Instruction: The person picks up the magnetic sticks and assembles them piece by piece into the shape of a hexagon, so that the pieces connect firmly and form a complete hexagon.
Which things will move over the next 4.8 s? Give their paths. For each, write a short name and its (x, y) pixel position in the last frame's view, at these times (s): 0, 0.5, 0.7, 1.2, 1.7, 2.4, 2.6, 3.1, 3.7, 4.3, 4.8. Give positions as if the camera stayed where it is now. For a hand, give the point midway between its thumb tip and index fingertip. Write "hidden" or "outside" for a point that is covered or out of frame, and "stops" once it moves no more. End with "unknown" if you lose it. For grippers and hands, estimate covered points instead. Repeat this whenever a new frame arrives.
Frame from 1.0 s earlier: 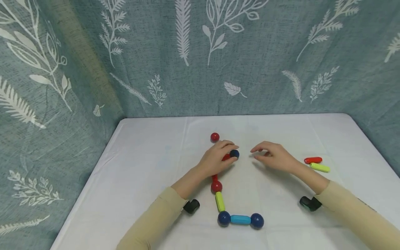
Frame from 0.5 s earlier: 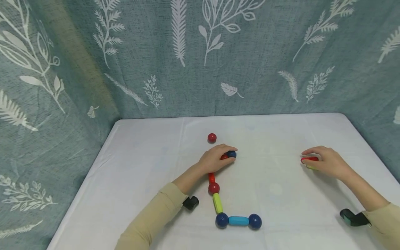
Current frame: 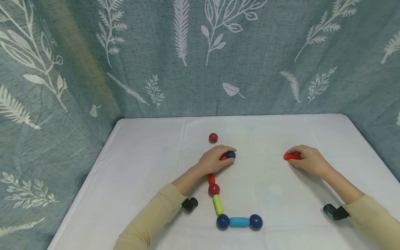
chain of magnetic sticks and balls: (216, 195) (216, 197) (215, 197) (212, 200) (210, 202) stops
red magnetic stick: (292, 157) (251, 159) (245, 158) (236, 158) (230, 160) (230, 160) (229, 160) (230, 160) (230, 160) stops
red magnetic ball: (213, 138) (213, 138) (213, 138) (213, 138) (213, 138) (221, 142) (231, 146) (243, 157) stops
lime green magnetic stick: (317, 169) (317, 169) (317, 169) (317, 169) (317, 169) (317, 169) (317, 169) (317, 169) (317, 169) (308, 168) (302, 167)
left hand: (226, 155) (224, 155) (224, 156) (219, 158) (219, 159) (218, 160) (218, 160) (218, 159) (220, 158) (233, 156) (233, 156)
right hand: (277, 157) (239, 158) (232, 157) (227, 157) (216, 142) (210, 143) (219, 146) (230, 157) (232, 157) (275, 157) (286, 165)

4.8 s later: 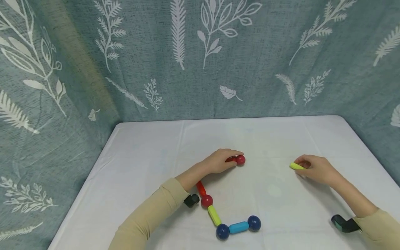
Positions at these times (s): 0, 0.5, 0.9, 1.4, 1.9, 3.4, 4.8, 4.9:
chain of magnetic sticks and balls: (209, 204) (209, 204) (209, 204) (214, 216) (213, 173) stops
red magnetic stick: (230, 160) (230, 160) (230, 160) (228, 162) (249, 152) (248, 155) (250, 154) (249, 152)
red magnetic ball: (241, 160) (240, 160) (240, 160) (240, 160) (261, 157) (257, 169) (257, 159) (257, 158)
lime green magnetic stick: (298, 167) (256, 165) (251, 165) (249, 164) (265, 170) (249, 177) (253, 175) (254, 172)
left hand: (231, 158) (229, 157) (229, 157) (246, 196) (231, 203) (212, 143) (206, 155) (206, 155)
right hand: (284, 166) (244, 165) (240, 164) (228, 159) (246, 156) (231, 148) (240, 156) (239, 154)

